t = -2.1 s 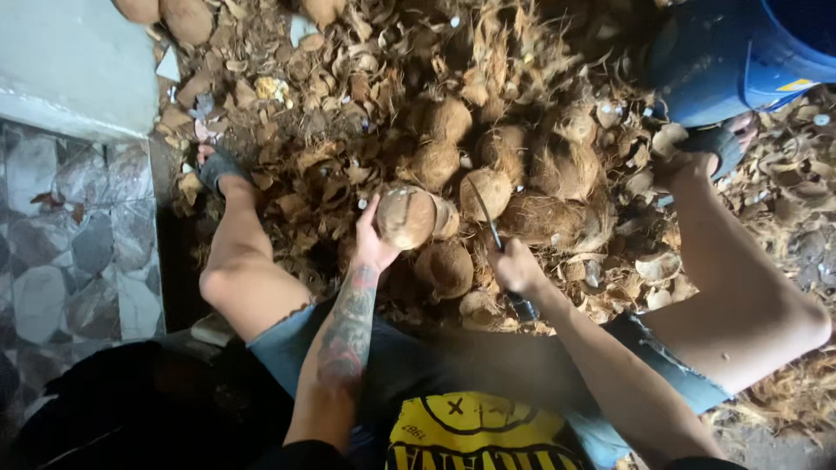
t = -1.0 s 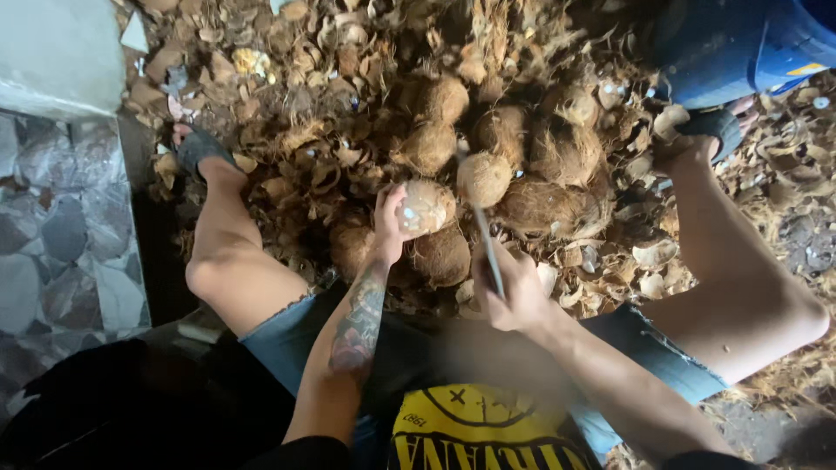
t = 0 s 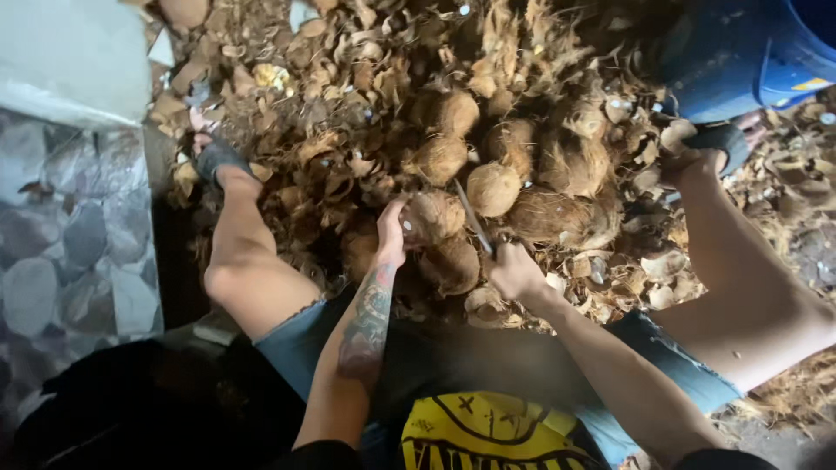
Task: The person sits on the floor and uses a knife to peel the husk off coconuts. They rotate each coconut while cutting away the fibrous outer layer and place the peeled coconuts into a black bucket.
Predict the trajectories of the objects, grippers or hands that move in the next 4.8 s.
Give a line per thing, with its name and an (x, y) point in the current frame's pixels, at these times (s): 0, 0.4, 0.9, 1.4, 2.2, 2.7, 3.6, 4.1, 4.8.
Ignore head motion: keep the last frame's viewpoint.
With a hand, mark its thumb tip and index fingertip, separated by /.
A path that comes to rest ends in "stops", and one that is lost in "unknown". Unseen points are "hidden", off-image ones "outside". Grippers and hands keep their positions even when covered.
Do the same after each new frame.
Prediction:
brown coconut with white patches: (427, 218) (423, 220) (424, 220) (410, 226) (416, 225) (416, 226) (422, 218) (422, 221) (414, 220)
large curved knife: (477, 227) (459, 249) (455, 240) (517, 199) (453, 243) (480, 221) (480, 218) (478, 240) (457, 239)
right hand: (481, 264)/(485, 267) (461, 263)/(475, 272) (462, 260)/(464, 275) (497, 244)/(504, 266) (470, 279)/(478, 285) (475, 247)/(472, 258) (480, 258)/(484, 269) (480, 264)/(488, 265) (468, 263)/(478, 275)

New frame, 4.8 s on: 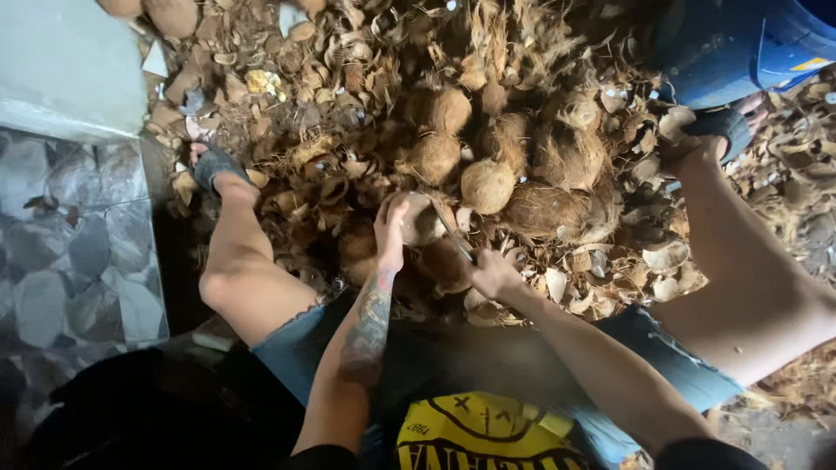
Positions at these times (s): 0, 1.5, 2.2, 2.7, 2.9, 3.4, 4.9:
large curved knife: (457, 238) (491, 235) (479, 246) (479, 243) (480, 230) (485, 252) (483, 255)
left hand: (409, 198)/(399, 192) (420, 215)/(405, 177) (424, 225)/(411, 185) (423, 219)/(405, 183) (412, 204)/(397, 187) (396, 191)/(416, 192) (385, 194)/(402, 190)
right hand: (467, 262)/(478, 274) (486, 253)/(491, 251) (484, 274)/(486, 277) (499, 272)/(501, 273) (482, 268)/(486, 273) (495, 287)/(486, 277) (475, 282)/(486, 293)

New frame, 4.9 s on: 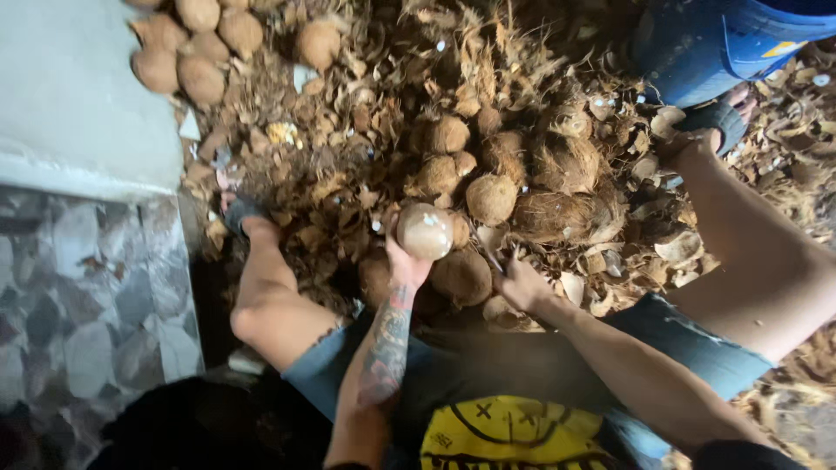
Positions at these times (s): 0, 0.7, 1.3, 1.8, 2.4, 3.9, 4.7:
brown coconut with white patches: (425, 231) (421, 237) (423, 235) (424, 248) (418, 239) (420, 246) (428, 247)
large curved knife: (492, 258) (465, 298) (493, 252) (492, 249) (470, 270) (462, 267) (460, 295)
left hand: (394, 214)/(409, 210) (398, 221)/(403, 212) (383, 225)/(396, 219) (400, 228)/(416, 228) (388, 223)/(404, 219) (397, 224)/(411, 224) (408, 225)/(425, 229)
right hand: (489, 285)/(502, 296) (482, 315)/(478, 280) (496, 291)/(501, 285) (496, 283)/(510, 295) (492, 308)/(492, 300) (480, 299)/(493, 294) (508, 318)/(504, 298)

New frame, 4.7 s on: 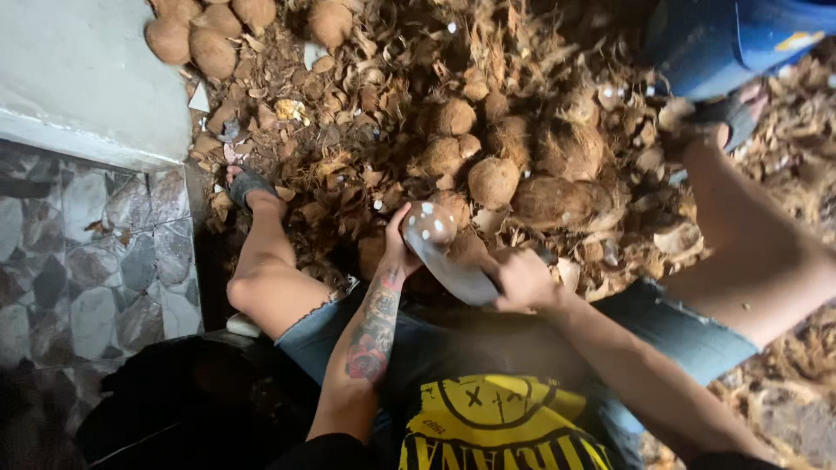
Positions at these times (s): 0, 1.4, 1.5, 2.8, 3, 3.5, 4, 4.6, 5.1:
brown coconut with white patches: (428, 227) (425, 231) (424, 225) (406, 228) (416, 230) (414, 235) (415, 242) (405, 232) (410, 245)
large curved knife: (457, 275) (462, 246) (452, 250) (461, 244) (441, 271) (462, 251) (486, 245) (482, 222) (462, 254)
left hand: (410, 203)/(427, 209) (416, 208)/(424, 211) (403, 200)/(416, 197) (361, 210)/(398, 201) (386, 213)/(411, 211) (395, 208)/(405, 211) (394, 214)/(402, 219) (375, 211)/(411, 204) (385, 231)/(405, 231)
right hand: (503, 301)/(501, 281) (492, 284)/(500, 284) (486, 292)/(502, 277) (497, 294)/(508, 303) (488, 302)/(502, 293) (476, 299)/(492, 298) (504, 283)/(506, 272) (496, 270)/(495, 251) (490, 295)/(487, 263)

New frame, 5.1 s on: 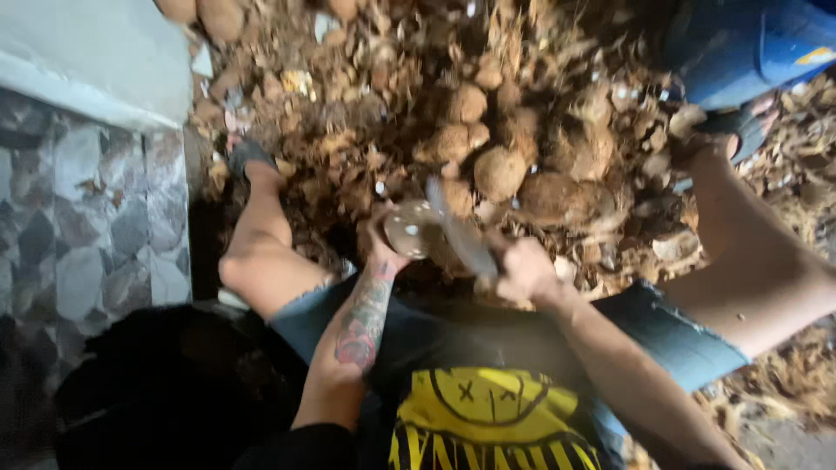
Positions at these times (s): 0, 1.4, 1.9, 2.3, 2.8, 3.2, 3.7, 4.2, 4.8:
brown coconut with white patches: (411, 228) (421, 224) (423, 226) (425, 228) (424, 224) (425, 221) (421, 226) (428, 222) (432, 220)
large curved knife: (464, 242) (462, 249) (456, 239) (458, 244) (445, 253) (451, 259) (455, 253) (450, 253) (460, 235)
left hand: (388, 212)/(407, 214) (404, 196)/(415, 206) (406, 199)/(422, 204) (414, 202)/(426, 211) (406, 198)/(417, 204) (407, 195)/(419, 201) (403, 203)/(420, 209) (410, 195)/(429, 203) (411, 191)/(425, 196)
right hand: (488, 285)/(488, 253) (492, 282)/(472, 235) (469, 273)/(484, 270) (479, 284)/(485, 276) (483, 287)/(478, 274) (483, 289)/(475, 260) (489, 282)/(497, 279) (484, 284)/(489, 282) (485, 276)/(485, 273)

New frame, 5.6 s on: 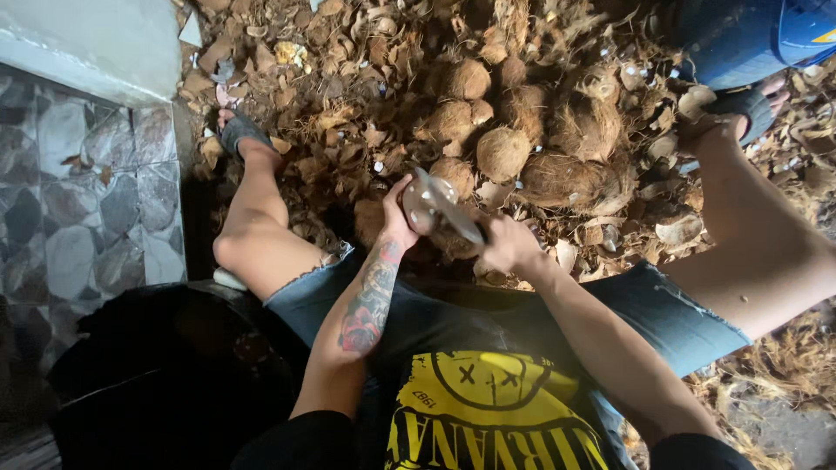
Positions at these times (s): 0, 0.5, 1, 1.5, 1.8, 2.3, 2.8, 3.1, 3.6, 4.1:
large curved knife: (453, 214) (452, 221) (471, 217) (467, 213) (459, 220) (454, 212) (458, 211) (458, 228) (452, 222) (485, 213)
right hand: (480, 251)/(477, 238) (466, 254)/(478, 239) (499, 254)/(494, 245) (491, 255)/(490, 250) (481, 258)/(482, 251) (478, 256)/(485, 248) (486, 260)/(474, 240) (485, 257)/(479, 250) (501, 264)/(505, 261) (529, 275)/(530, 262)

